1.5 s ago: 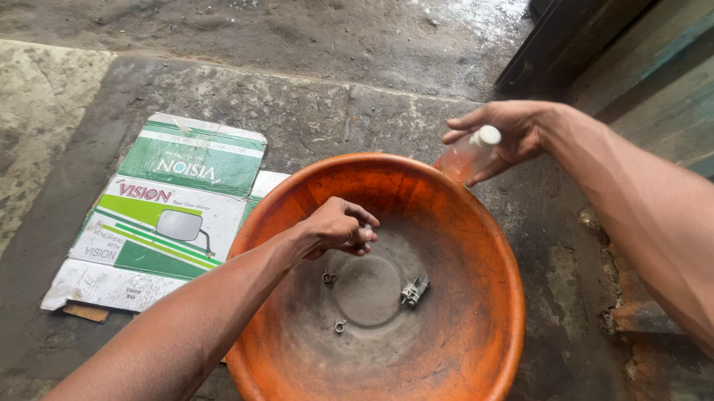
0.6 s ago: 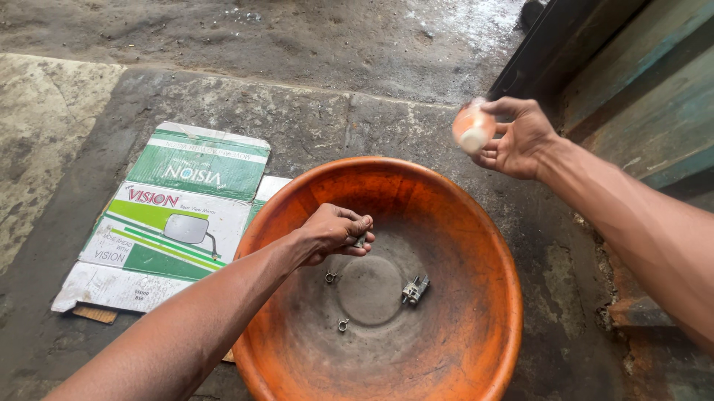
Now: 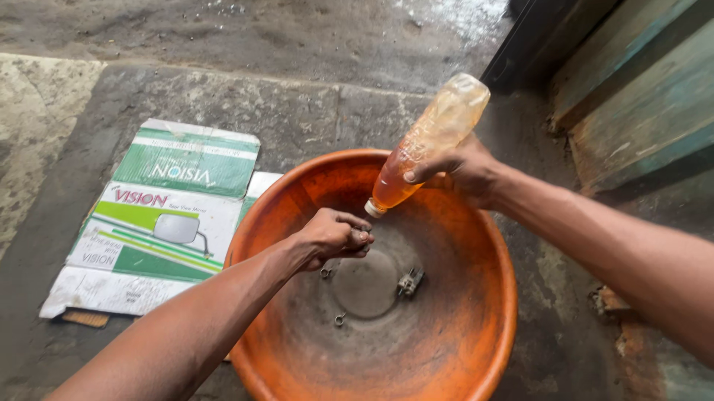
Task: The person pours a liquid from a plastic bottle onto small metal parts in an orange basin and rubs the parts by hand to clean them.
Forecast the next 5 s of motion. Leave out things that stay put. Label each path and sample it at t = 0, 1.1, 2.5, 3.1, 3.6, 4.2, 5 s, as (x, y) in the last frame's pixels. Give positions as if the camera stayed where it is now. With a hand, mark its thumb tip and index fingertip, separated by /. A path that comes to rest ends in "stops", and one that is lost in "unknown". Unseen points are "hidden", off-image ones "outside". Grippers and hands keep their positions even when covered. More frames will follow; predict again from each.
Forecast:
left hand: (365, 235)/(370, 229) (364, 232)/(366, 230) (362, 229)/(369, 225) (361, 237)/(367, 227) (368, 219)/(370, 226) (369, 221)/(371, 232) (366, 242)/(369, 228)

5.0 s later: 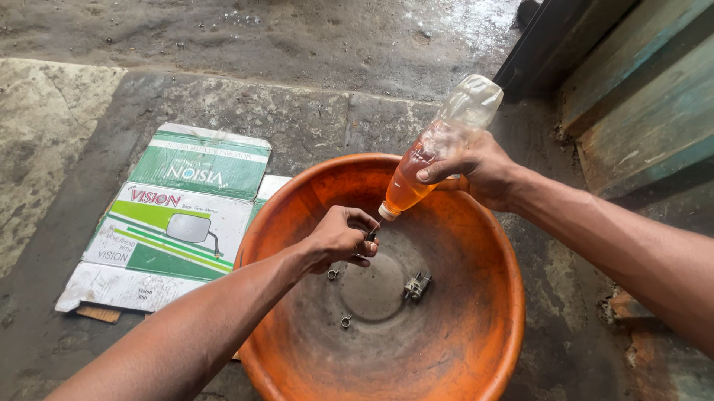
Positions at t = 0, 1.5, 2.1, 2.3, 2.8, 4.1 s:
small dark metal tube fitting: (370, 234) (365, 246) (366, 246) (363, 245) (362, 248) (365, 237)
left hand: (373, 246)/(376, 232) (371, 255)/(368, 252) (381, 230)/(373, 249) (369, 228)/(371, 246) (367, 232)/(377, 244) (378, 231)/(369, 252)

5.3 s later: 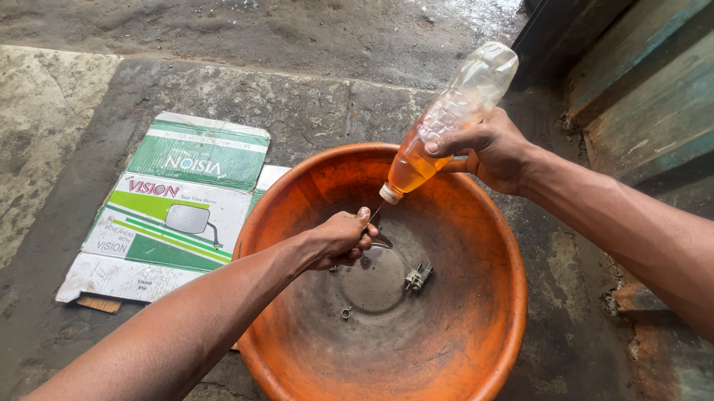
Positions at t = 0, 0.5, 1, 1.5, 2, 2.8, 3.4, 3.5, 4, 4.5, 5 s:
left hand: (365, 210)/(371, 236) (360, 213)/(368, 229) (358, 212)/(371, 238) (358, 214)/(366, 234) (362, 209)/(368, 234) (371, 251)/(373, 241) (367, 252)/(368, 241) (368, 252)/(369, 241) (377, 242)/(374, 238) (372, 248)/(373, 237) (374, 249)/(376, 237)

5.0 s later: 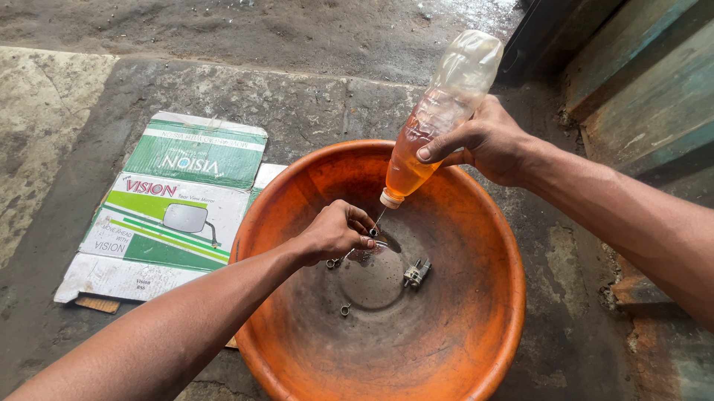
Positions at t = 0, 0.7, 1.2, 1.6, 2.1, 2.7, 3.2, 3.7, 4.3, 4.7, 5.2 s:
small dark metal tube fitting: (373, 233) (372, 234) (373, 229) (368, 236) (374, 233) (375, 236) (375, 237) (373, 238) (369, 237) (365, 243) (362, 243)
left hand: (373, 247)/(374, 235) (374, 248)/(373, 234) (375, 237)/(374, 233) (371, 229)/(378, 234) (373, 242)/(375, 240) (371, 245)/(375, 241) (372, 244)/(376, 238) (374, 249)/(370, 242) (377, 243)/(365, 242) (367, 233)/(369, 236) (364, 234)/(368, 239)

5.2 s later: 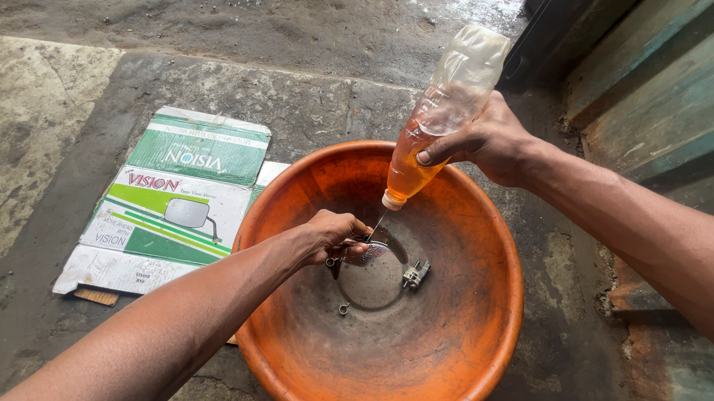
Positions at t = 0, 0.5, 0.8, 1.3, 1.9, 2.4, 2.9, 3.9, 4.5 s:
small dark metal tube fitting: (364, 239) (363, 237) (363, 238) (365, 239) (364, 240) (374, 229) (371, 231) (372, 227) (370, 232)
left hand: (366, 230)/(370, 235) (366, 228)/(366, 234) (367, 229)/(366, 235) (368, 230)/(367, 237) (361, 229)/(361, 236) (373, 233)/(369, 229) (362, 239)/(375, 234) (370, 239)/(370, 231) (364, 245)/(370, 235)

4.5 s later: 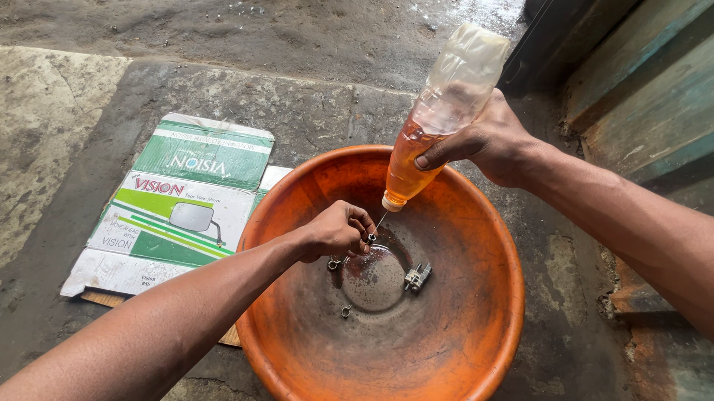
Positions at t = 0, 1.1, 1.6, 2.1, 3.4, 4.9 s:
clear plastic bottle of amber liquid: (446, 114) (442, 114) (440, 114) (439, 114) (439, 113) (432, 151)
left hand: (365, 250)/(371, 240) (367, 252)/(369, 244) (359, 252)/(367, 248) (358, 252)/(365, 249) (357, 251)/(365, 249) (366, 224)/(364, 224)
right hand: (423, 160)/(421, 117) (422, 163)/(416, 113) (418, 165)/(411, 116) (418, 166)/(410, 113) (421, 166)/(414, 110) (429, 147)/(420, 148)

